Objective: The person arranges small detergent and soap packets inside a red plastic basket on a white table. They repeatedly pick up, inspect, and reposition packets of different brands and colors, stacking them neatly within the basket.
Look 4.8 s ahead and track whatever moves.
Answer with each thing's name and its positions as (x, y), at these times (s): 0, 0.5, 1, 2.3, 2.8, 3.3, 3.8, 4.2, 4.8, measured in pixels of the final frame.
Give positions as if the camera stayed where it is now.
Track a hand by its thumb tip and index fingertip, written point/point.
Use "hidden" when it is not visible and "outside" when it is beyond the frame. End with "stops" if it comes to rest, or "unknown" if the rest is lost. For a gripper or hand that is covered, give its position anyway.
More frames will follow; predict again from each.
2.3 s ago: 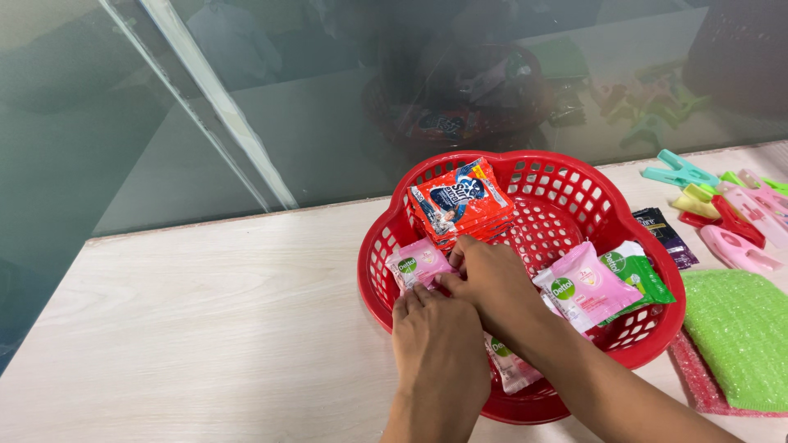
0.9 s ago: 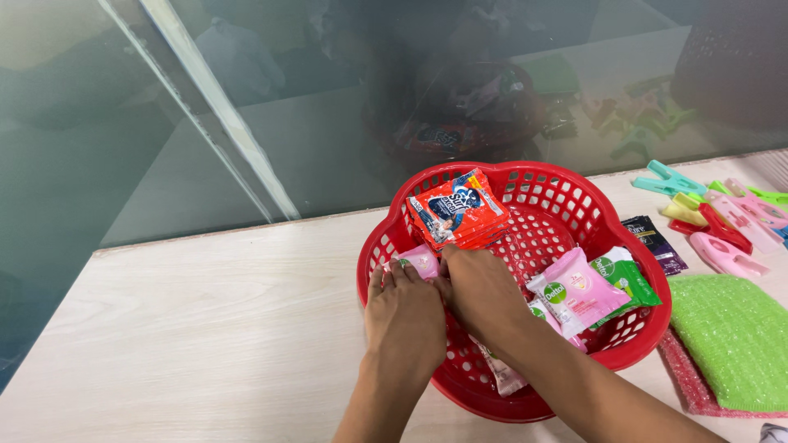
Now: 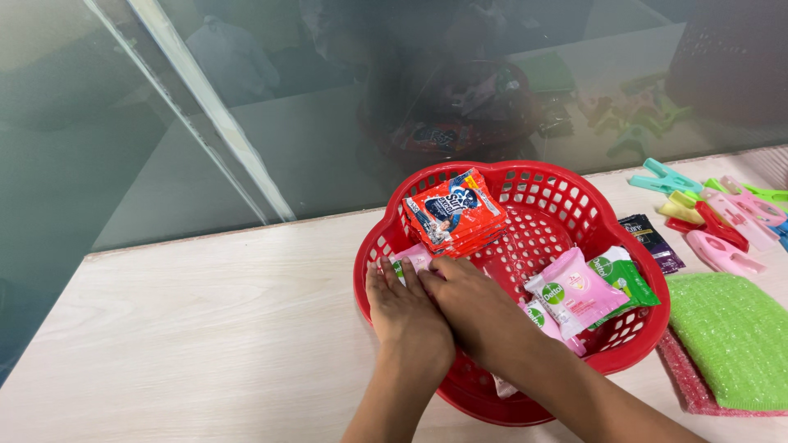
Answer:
pink Dettol soap packet: (576, 293) (576, 293) (553, 279) (410, 266) (414, 269) (411, 265) (410, 265) (419, 269) (419, 269)
pink Dettol soap packet: hidden (553, 313) (553, 313) (553, 313) (553, 313) (553, 313) (553, 313) (559, 306) (563, 300)
left hand: (429, 322)/(414, 263) (419, 320)/(391, 261) (424, 309)/(409, 272) (403, 306)/(375, 273) (410, 299)/(378, 276) (412, 299)/(377, 271) (410, 315)/(386, 287) (413, 309)/(381, 267) (411, 301)/(381, 269)
right hand: (445, 317)/(426, 287) (542, 277)/(568, 235) (550, 301)/(580, 268) (419, 259)/(429, 243) (420, 284)/(438, 251) (428, 264)/(441, 261) (426, 266)/(441, 262) (483, 237)/(490, 235) (552, 287)/(552, 278)

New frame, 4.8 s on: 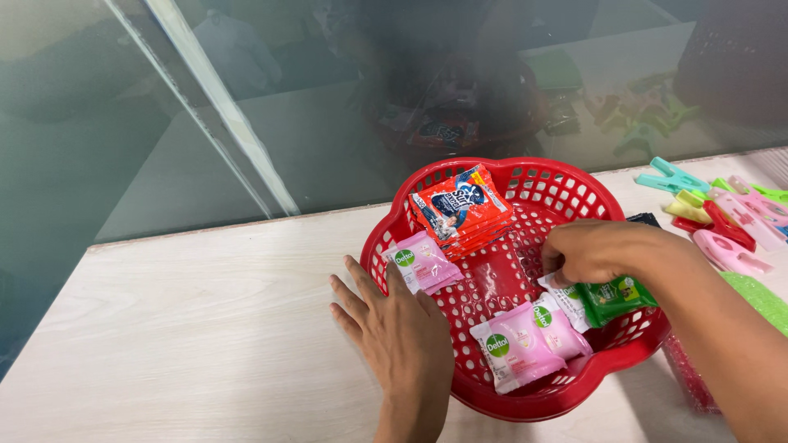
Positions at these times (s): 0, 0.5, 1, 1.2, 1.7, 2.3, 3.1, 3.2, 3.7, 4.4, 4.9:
pink Dettol soap packet: (566, 297) (542, 226) (537, 225) (530, 225) (525, 224) (530, 219) stops
pink Dettol soap packet: (517, 347) (517, 347) (517, 347) (517, 347) (517, 347) (517, 347) (522, 356) (521, 355) (523, 226) (527, 263) (571, 203)
right hand: (554, 284)/(553, 275) (535, 207)/(531, 203) (546, 234)/(530, 204) (543, 249)/(522, 213) (552, 233)/(521, 216) (494, 269)/(500, 263) (511, 356)/(483, 328) (500, 350)/(483, 328) (539, 204)/(523, 206) (523, 259)/(508, 238) (562, 218)/(567, 199)

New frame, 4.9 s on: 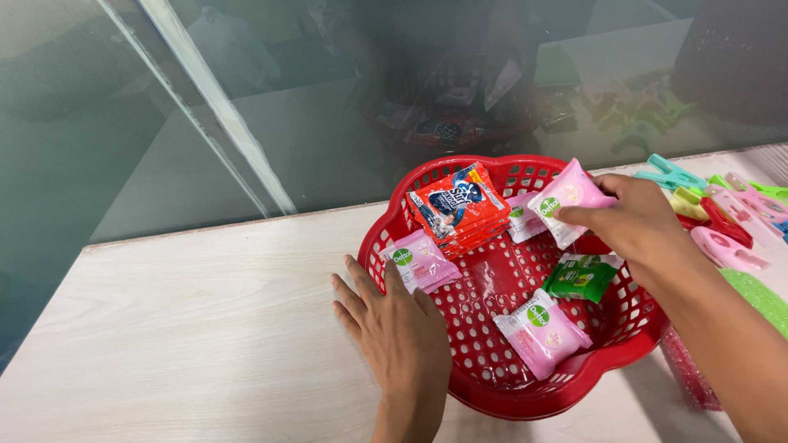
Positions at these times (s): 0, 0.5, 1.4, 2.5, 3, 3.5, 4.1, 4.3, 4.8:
pink Dettol soap packet: (570, 203) (539, 211) (530, 212) (529, 210) (526, 211) stops
right hand: (562, 218)/(567, 199) (549, 211)/(546, 203) (545, 205)/(557, 193) (545, 206)/(548, 194) (548, 208)/(545, 193) (541, 201)/(536, 190) (547, 207)/(552, 194) (531, 207)/(547, 197) (532, 211)/(541, 182)

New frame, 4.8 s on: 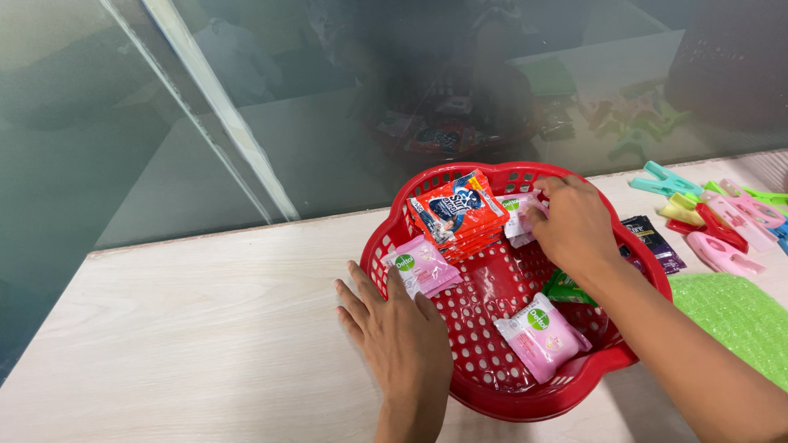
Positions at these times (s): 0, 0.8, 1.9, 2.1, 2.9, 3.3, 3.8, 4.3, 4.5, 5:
pink Dettol soap packet: (542, 337) hidden (567, 237) (537, 238) (530, 246) (533, 278) (533, 278) (533, 278) (531, 285) (527, 227)
right hand: (529, 215)/(538, 187) (529, 356)/(509, 326) (557, 188)/(562, 214) (527, 205)/(546, 211) (514, 210)/(545, 213) (519, 229)/(523, 179) (519, 244)/(538, 188) (517, 233)/(540, 194) (511, 240)/(518, 231) (543, 196)/(522, 208)

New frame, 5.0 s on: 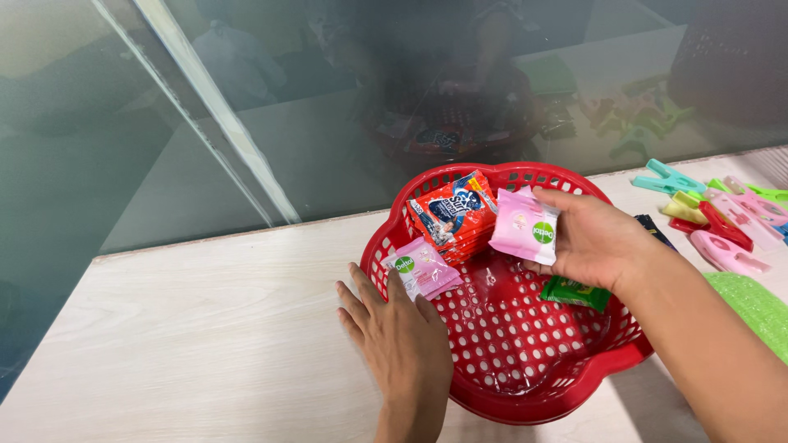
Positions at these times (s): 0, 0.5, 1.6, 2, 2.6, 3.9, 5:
pink Dettol soap packet: (526, 226) (522, 223) (528, 200) (519, 202) (516, 205) (516, 206) (524, 207)
right hand: (542, 195)/(522, 207) (534, 216)/(520, 211) (545, 198)/(547, 189) (535, 204)/(540, 191) (531, 196)/(530, 180) (514, 216)/(522, 195) (488, 367)/(489, 377)

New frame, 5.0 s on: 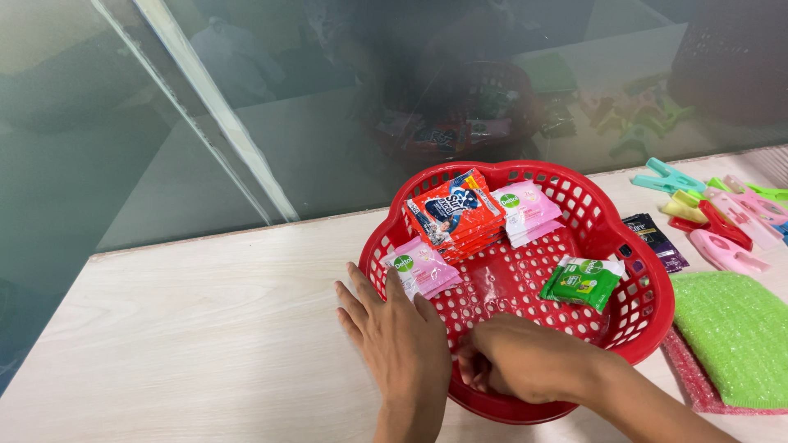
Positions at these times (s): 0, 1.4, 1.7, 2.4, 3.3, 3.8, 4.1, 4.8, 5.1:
green Dettol soap packet: (582, 281) (532, 266) (514, 280) (499, 273) (486, 267) stops
left hand: (414, 299)/(384, 265) (419, 302)/(402, 246) (412, 318)/(386, 234) (444, 317)/(393, 237) (441, 299)/(392, 238) (389, 301)/(359, 251) (387, 301)/(360, 250) (377, 288)/(353, 259) (379, 289)/(356, 258)
right hand: (489, 367)/(489, 376) (538, 299)/(548, 229) (538, 312)/(504, 231) (515, 284)/(525, 250) (496, 281)/(506, 247) (616, 250)/(627, 205) (639, 274)/(634, 219) (641, 246)/(635, 217) (679, 246)/(692, 222)

